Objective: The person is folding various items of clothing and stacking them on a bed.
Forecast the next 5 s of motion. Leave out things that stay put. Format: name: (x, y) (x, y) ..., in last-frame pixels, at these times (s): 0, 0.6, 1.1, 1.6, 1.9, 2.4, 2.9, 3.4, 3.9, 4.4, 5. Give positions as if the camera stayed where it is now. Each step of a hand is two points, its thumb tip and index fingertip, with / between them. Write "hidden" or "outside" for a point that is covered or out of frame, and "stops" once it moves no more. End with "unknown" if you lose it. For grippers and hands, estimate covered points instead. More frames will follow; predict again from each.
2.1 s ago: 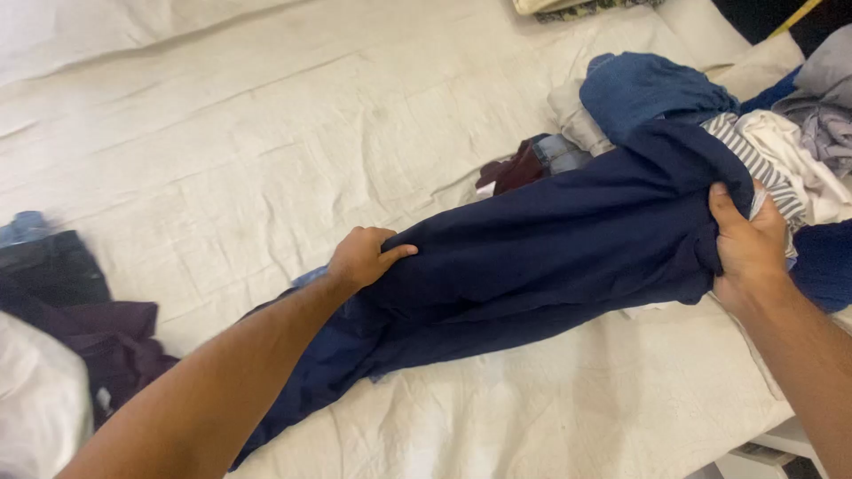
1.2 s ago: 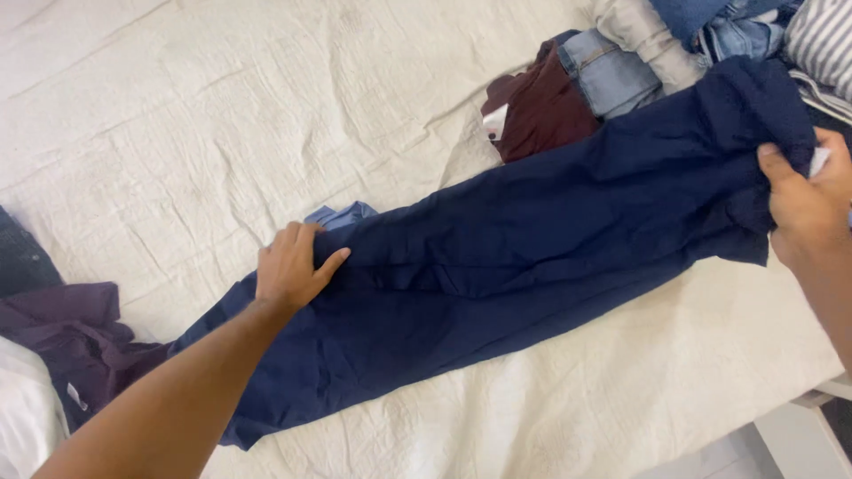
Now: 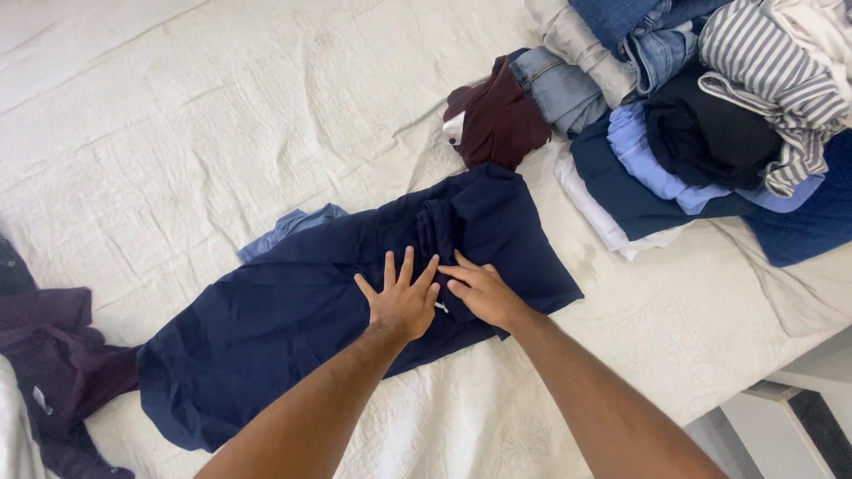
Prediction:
navy blue trousers: (379, 273) (384, 273) (344, 293) (336, 290) (315, 301) (335, 307) (331, 297) (351, 274) (317, 267) (337, 285) (345, 280)
left hand: (436, 287)/(435, 254) (452, 290)/(440, 257) (421, 248)/(419, 231) (324, 274)/(328, 262) (305, 297)/(300, 283) (311, 311)/(289, 270) (324, 307)/(282, 269) (358, 272)/(341, 249) (311, 262)/(310, 266) (325, 263)/(279, 275) (324, 249)/(299, 242)
right hand: (451, 283)/(442, 260) (520, 237)/(537, 228) (457, 229)/(473, 217) (310, 334)/(320, 304) (320, 335)/(322, 312) (390, 289)/(421, 251) (377, 288)/(403, 265) (383, 241)/(395, 201) (316, 320)/(316, 270) (348, 286)/(378, 267) (355, 269)/(375, 247)

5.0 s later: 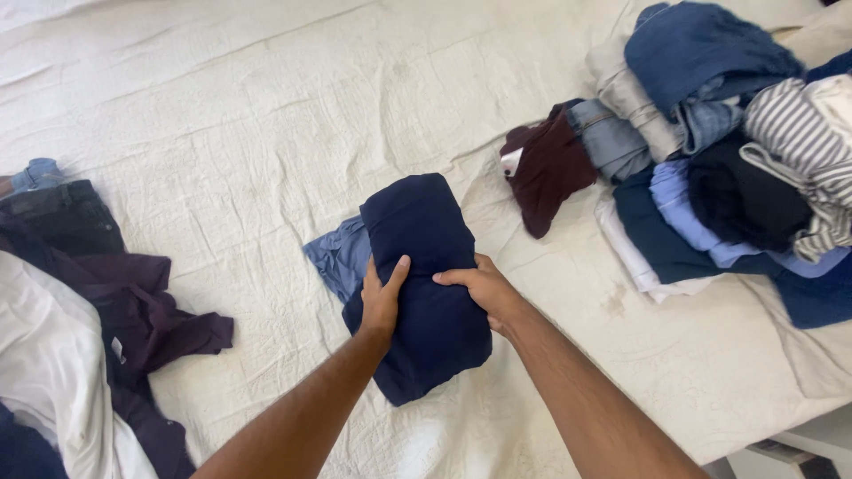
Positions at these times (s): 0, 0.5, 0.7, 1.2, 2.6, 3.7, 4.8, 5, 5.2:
navy blue trousers: (426, 286) hidden hidden hidden outside outside stops
slate blue T-shirt: (339, 257) (339, 257) (339, 257) (339, 257) (339, 257) (414, 284) hidden hidden hidden
left hand: (406, 257)/(376, 249) (404, 263)/(468, 266) (400, 282)/(480, 279) (537, 333)/(532, 294) (565, 259)/(547, 252) (367, 274)/(359, 263) unknown
right hand: (438, 278)/(449, 261) (464, 288)/(465, 239) (491, 285)/(484, 234) (627, 324)/(629, 256) (598, 295)/(592, 266) (586, 296)/(585, 263) unknown

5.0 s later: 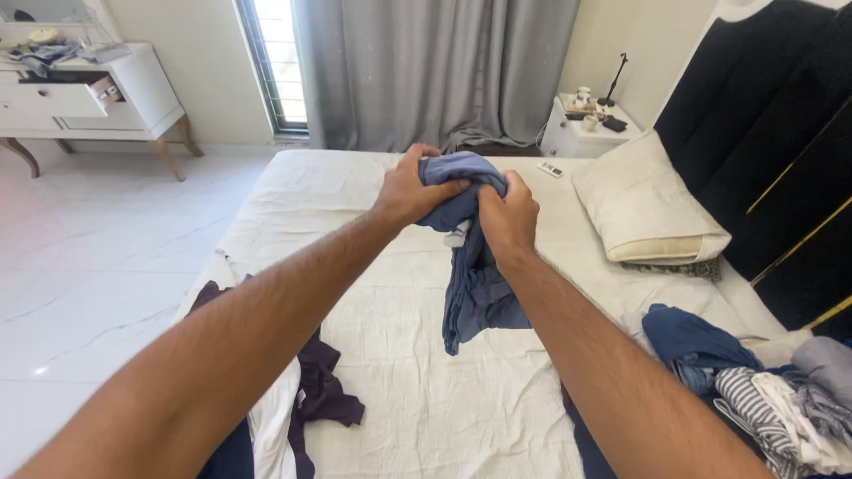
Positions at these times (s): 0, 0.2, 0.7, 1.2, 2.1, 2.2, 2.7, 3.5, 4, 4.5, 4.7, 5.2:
slate blue T-shirt: (473, 253) (473, 232) (436, 258) (420, 212) (400, 210) (401, 207) (449, 261) (428, 230) (439, 237) (464, 273) (471, 272) (443, 256)
left hand: (466, 187)/(440, 155) (464, 180)/(455, 153) (449, 140)/(456, 111) (412, 39)/outside (189, 90)/(186, 75) (186, 111)/(185, 97) (397, 192)/(420, 130) (432, 104)/(434, 99) (360, 122)/(364, 115) (379, 156)/(394, 131) (382, 145)/(388, 152) (426, 133)/(451, 143)
right hand: (489, 188)/(490, 191) (487, 197)/(495, 188) (448, 172)/(445, 155) (411, 223)/(414, 207) (544, 266)/(546, 264) (559, 238)/(555, 242) (419, 149)/(404, 142) (452, 223)/(460, 194) (498, 157)/(504, 173) (498, 174)/(504, 181) (516, 188)/(536, 199) (466, 192)/(457, 200)

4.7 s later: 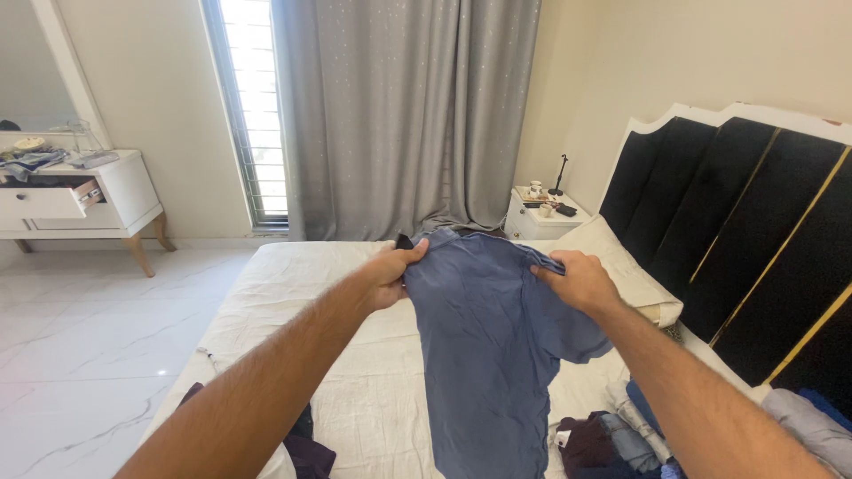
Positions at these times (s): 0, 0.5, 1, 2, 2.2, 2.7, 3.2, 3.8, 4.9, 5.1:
slate blue T-shirt: (490, 339) (462, 326) (445, 358) (487, 341) (490, 322) (518, 286) (512, 303) (489, 318) (490, 316) (482, 325)
left hand: (427, 244)/(425, 247) (455, 231)/(472, 237) (477, 225)/(462, 222) (484, 263)/(477, 279) (465, 247)/(475, 264) (489, 262)/(479, 252) (489, 292)/(474, 266) (476, 282)/(490, 287) (459, 306)/(463, 290) (465, 291)/(484, 310)
right hand: (530, 271)/(543, 277) (489, 275)/(478, 280) (455, 285)/(448, 281) (511, 256)/(504, 266) (524, 275)/(500, 275) (504, 298)/(481, 279) (511, 292)/(489, 279) (502, 279)/(505, 268) (527, 293)/(489, 283) (509, 290)/(488, 283)

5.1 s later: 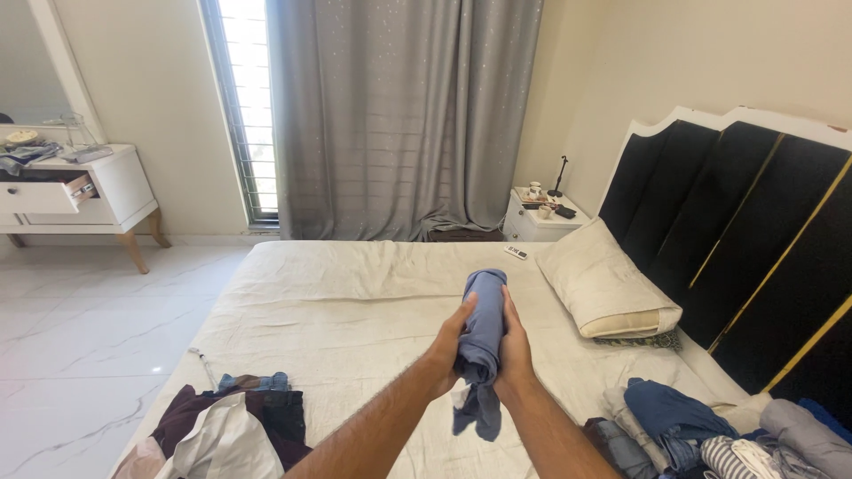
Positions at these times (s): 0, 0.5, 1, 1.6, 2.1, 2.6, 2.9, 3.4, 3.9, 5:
slate blue T-shirt: (482, 333) (470, 319) (483, 318) (476, 350) (476, 343) (494, 362) (539, 403) (588, 403) (566, 375) (606, 394)
left hand: (465, 297)/(484, 317) (446, 309)/(482, 311) (458, 324)/(471, 321) (463, 318)/(463, 325) (457, 323)/(451, 317) (475, 344)/(463, 338) (529, 384)/(498, 369) (570, 388)/(539, 370) (552, 365)/(526, 350) (597, 388)/(581, 377)
right hand: (511, 298)/(489, 289) (498, 301)/(503, 290) (503, 311)/(488, 308) (490, 333)/(494, 314) (497, 332)/(499, 324) (509, 373)/(541, 371) (565, 414)/(589, 408) (612, 406)/(624, 405) (588, 383)/(596, 385) (624, 399)/(633, 400)

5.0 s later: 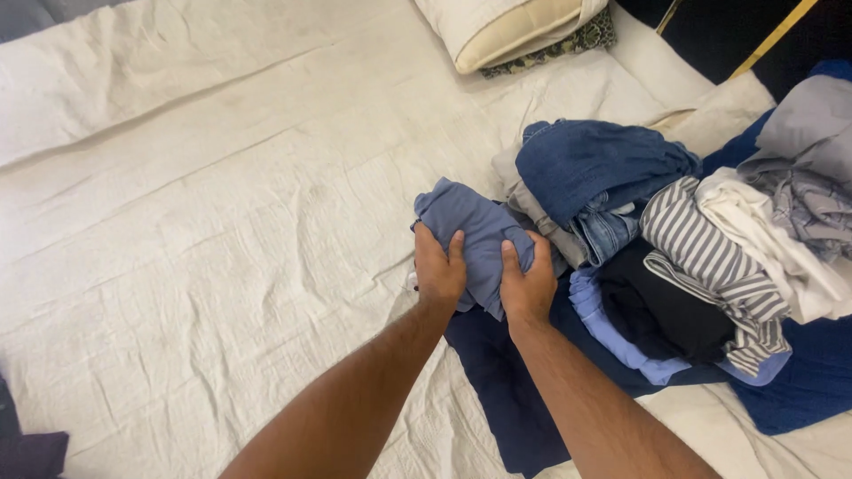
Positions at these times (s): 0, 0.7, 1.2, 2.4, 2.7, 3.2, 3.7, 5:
slate blue T-shirt: (475, 239) (471, 222) (469, 219) (477, 230) (463, 210) (467, 207) (466, 211) (453, 234)
left hand: (458, 232)/(430, 218) (459, 220)/(440, 219) (462, 215)/(444, 213) (461, 212)/(443, 211) (463, 213)/(445, 212) (468, 217)/(447, 209) (469, 231)/(465, 204) (424, 241)/(413, 212)
right hand: (505, 243)/(524, 234) (484, 228)/(507, 211) (473, 236)/(479, 215) (474, 306)/(515, 250) (470, 231)/(471, 208) (473, 233)/(474, 213) (469, 253)/(473, 218) (464, 243)/(468, 217)

